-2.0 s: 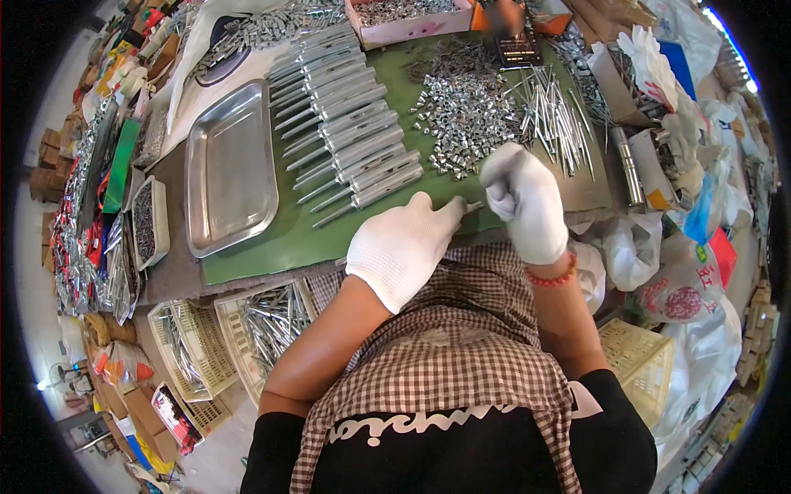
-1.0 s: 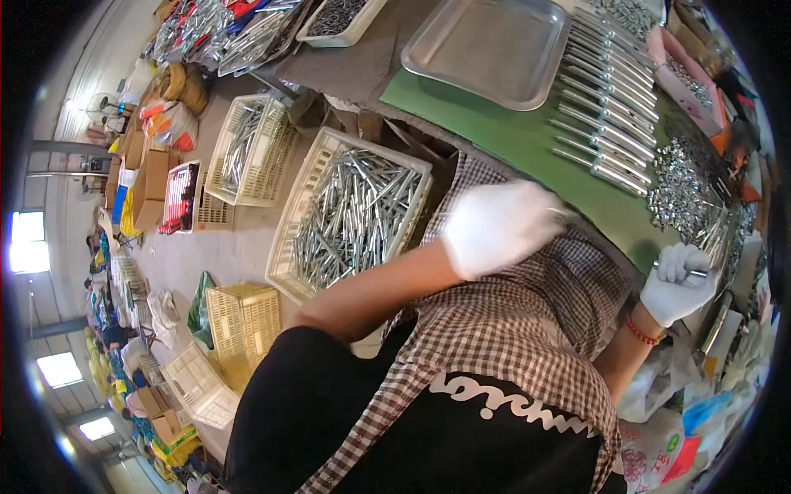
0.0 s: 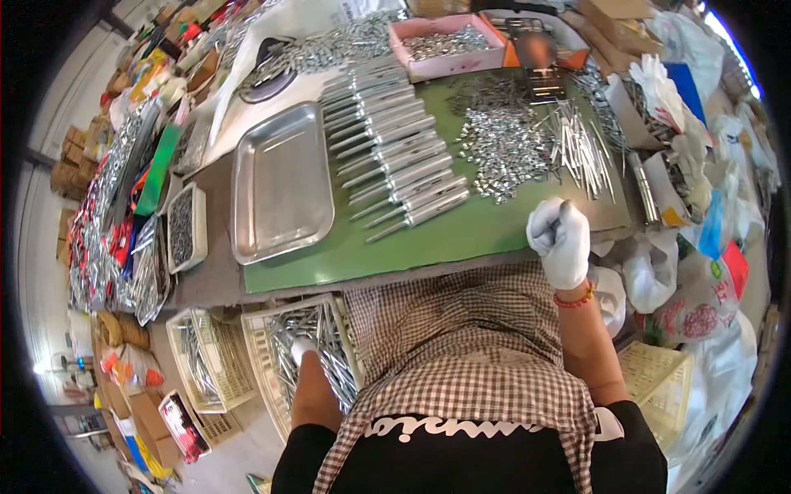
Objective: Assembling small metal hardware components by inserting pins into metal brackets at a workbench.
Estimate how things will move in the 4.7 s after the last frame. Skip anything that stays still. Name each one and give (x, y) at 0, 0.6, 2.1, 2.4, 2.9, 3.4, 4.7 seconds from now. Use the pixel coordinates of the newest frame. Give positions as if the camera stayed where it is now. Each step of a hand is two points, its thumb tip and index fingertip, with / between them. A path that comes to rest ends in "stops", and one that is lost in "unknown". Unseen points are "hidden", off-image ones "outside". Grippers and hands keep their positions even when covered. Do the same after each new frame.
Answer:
metal tube with protruding rod: (425, 214) (425, 214) (489, 236) (486, 237) (486, 238) stops
short metal punch tool: (560, 215) (542, 228) (536, 217) (544, 205) (526, 194) (532, 222) (511, 239)
left hand: (302, 342)/(302, 345) (326, 279)/(317, 265) (474, 247)/(493, 226) (478, 246)/(491, 228) stops
right hand: (564, 198)/(539, 235) (539, 215)/(526, 226) (520, 225)/(520, 226) (531, 204)/(532, 198) (520, 196)/(517, 188) (522, 219)/(520, 206) (513, 239)/(513, 229)

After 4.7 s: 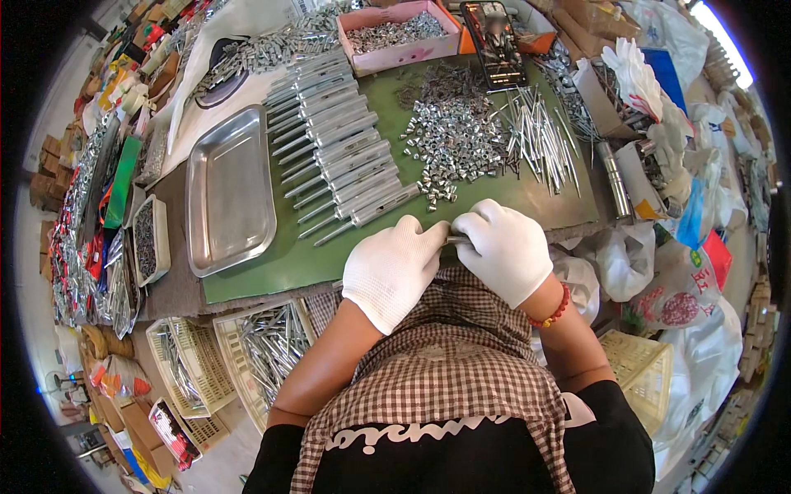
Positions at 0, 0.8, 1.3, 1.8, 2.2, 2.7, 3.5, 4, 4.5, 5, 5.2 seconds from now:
metal tube with protruding rod: (433, 247) (424, 242) (413, 252) (292, 316) hidden hidden hidden hidden hidden hidden hidden
metal tube with protruding rod: (373, 211) (373, 211) (373, 211) (373, 211) (373, 211) (366, 213) (421, 249) (406, 251) (409, 252) (431, 246) (431, 245)
short metal punch tool: (462, 240) (490, 203) (483, 214) (511, 194) (486, 205) (479, 234) (477, 228) (459, 229) (458, 183) (437, 139) (470, 178)
left hand: (430, 251)/(440, 231) (435, 247)/(443, 225) (436, 248)/(429, 241) (301, 317)/(290, 304) (373, 252)/(370, 228) (370, 227)/(367, 202) (420, 256)/(434, 230) (404, 258)/(414, 238) (405, 257)/(414, 240) (429, 252)/(437, 235) (428, 252)/(437, 234)
right hand: (464, 240)/(464, 229) (479, 202)/(473, 207) (496, 179)/(464, 221) (527, 166)/(493, 202) (492, 178)/(469, 195) (478, 192)/(446, 184) (460, 233)/(462, 233) (447, 228)/(451, 221) (459, 189)/(453, 182) (447, 146)/(451, 137) (460, 182)/(460, 176)

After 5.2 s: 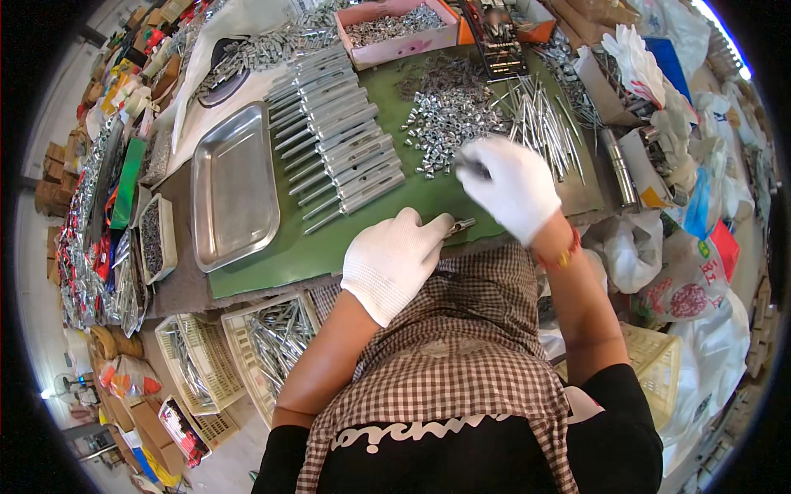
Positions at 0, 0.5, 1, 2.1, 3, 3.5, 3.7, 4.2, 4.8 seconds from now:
metal tube with protruding rod: (435, 235) (438, 240) (445, 235) (444, 236) (438, 237) (437, 234) (432, 237) (428, 240) (371, 265)
short metal punch tool: (473, 167) (480, 233) (501, 183) (505, 182) (484, 231) (485, 225) (486, 221) (502, 190) (522, 182)
left hand: (433, 242)/(442, 224) (442, 243)/(448, 227) (441, 242)/(450, 225) (441, 242)/(450, 226) (442, 243)/(452, 223) (444, 243)/(456, 220) (443, 241)/(454, 218) (447, 240)/(451, 224) (396, 263)/(384, 254)
right hand: (463, 171)/(463, 166) (475, 232)/(473, 224) (497, 183)/(495, 173) (498, 181)/(499, 174) (479, 230)/(477, 224) (477, 230)/(481, 222) (475, 223)/(486, 215) (518, 159)/(488, 195) (545, 156)/(515, 197)

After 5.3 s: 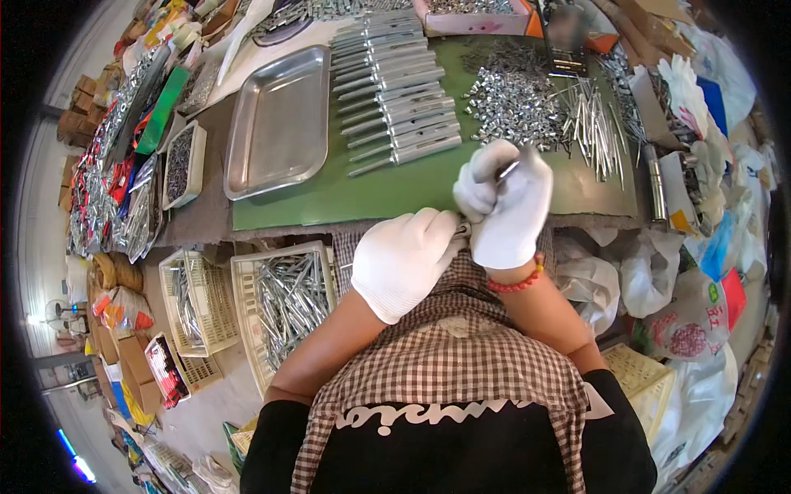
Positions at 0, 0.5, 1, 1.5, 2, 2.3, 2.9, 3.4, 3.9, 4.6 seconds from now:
metal tube with protruding rod: hidden hidden hidden (400, 93) (489, 187) (481, 194) (473, 200) (474, 199) (472, 201) (470, 204)
short metal punch tool: (508, 170) (474, 196) (507, 192) (514, 191) (533, 178) (532, 188) (532, 156) (544, 140) (521, 140) (508, 200)
left hand: (454, 244)/(444, 226) (437, 238)/(425, 217) (321, 261)/(315, 252) (420, 118)/(418, 100) (486, 203)/(487, 176) (476, 204)/(488, 179) (467, 206)/(480, 190) (468, 205)/(482, 190) unknown
right hand: (528, 138)/(484, 173) (451, 196)/(445, 194) (506, 186)/(498, 187) (507, 201)/(493, 197) (529, 179)/(506, 175) (522, 188)/(512, 194) (529, 156)/(532, 150) (539, 143)/(539, 136) (520, 149)/(523, 141) (497, 202)/(507, 197)

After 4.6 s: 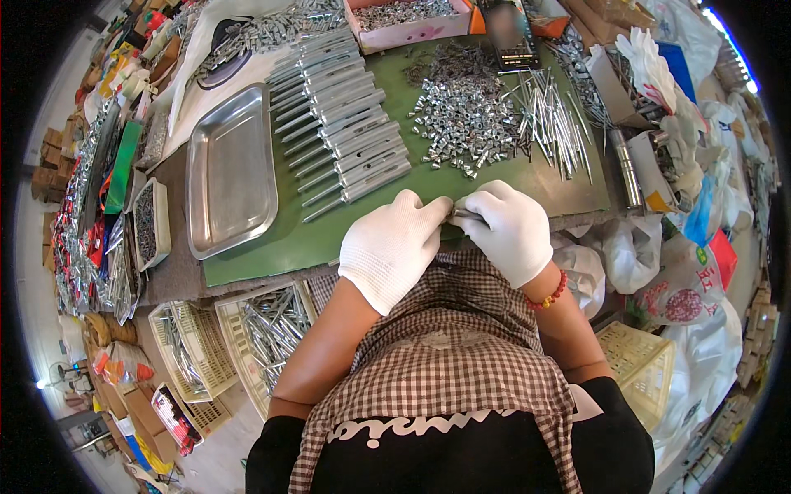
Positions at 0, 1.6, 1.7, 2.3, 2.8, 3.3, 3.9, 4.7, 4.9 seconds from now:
metal tube with protruding rod: (430, 226) (432, 230) (433, 226) (423, 232) (412, 227) hidden hidden hidden hidden
short metal punch tool: (470, 215) (469, 216) (471, 212) (506, 171) (501, 193) (519, 184) (516, 151) (521, 158) (530, 168)
left hand: (431, 226)/(441, 208) (433, 233)/(440, 213) (433, 234)/(440, 214) (438, 232)/(443, 215) (444, 223)/(435, 217) (298, 331)/(288, 322) (532, 296)/(533, 281) (516, 303)/(526, 289) (510, 296)/(522, 283)
right hand: (459, 219)/(468, 212) (462, 217)/(467, 210) (463, 217)/(471, 209) (525, 145)/(494, 174) (518, 158)/(489, 193) (529, 150)/(504, 177) (509, 153)/(498, 127) (540, 136)/(519, 113) (545, 133)/(519, 124)

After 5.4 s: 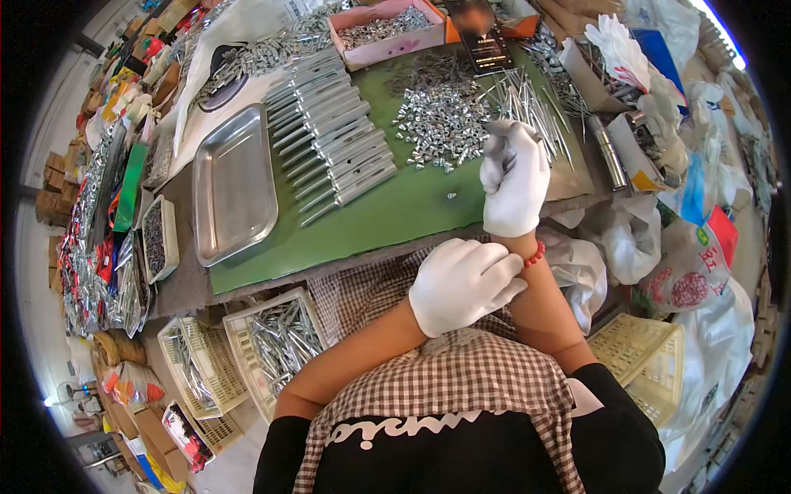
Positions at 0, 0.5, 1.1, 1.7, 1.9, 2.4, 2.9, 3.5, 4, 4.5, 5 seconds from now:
metal tube with protruding rod: (356, 191) (356, 191) (356, 188) (406, 210) (422, 215) (423, 220) (422, 223) (430, 212) stops
short metal punch tool: (507, 161) (500, 161) (524, 198) (484, 202) (486, 196) (485, 203) (500, 192) (482, 146) (486, 137) (486, 137) (456, 135)
left hand: (511, 278)/(517, 265) (506, 271)/(512, 259) (380, 192)/(375, 182) (408, 227)/(410, 202) (430, 236)/(433, 205) (418, 230)/(436, 206) (416, 236)/(430, 218) (427, 221)/(437, 203) (430, 220)/(438, 203) stops
right hand: (516, 128)/(494, 126) (505, 131)/(488, 130) (534, 161)/(510, 163) (473, 201)/(453, 191) (469, 196)/(448, 192) (463, 210)/(460, 206) (480, 193)/(480, 182) (473, 150)/(480, 143) (482, 141)/(481, 132) (480, 142)/(482, 133) (459, 140)/(462, 133)

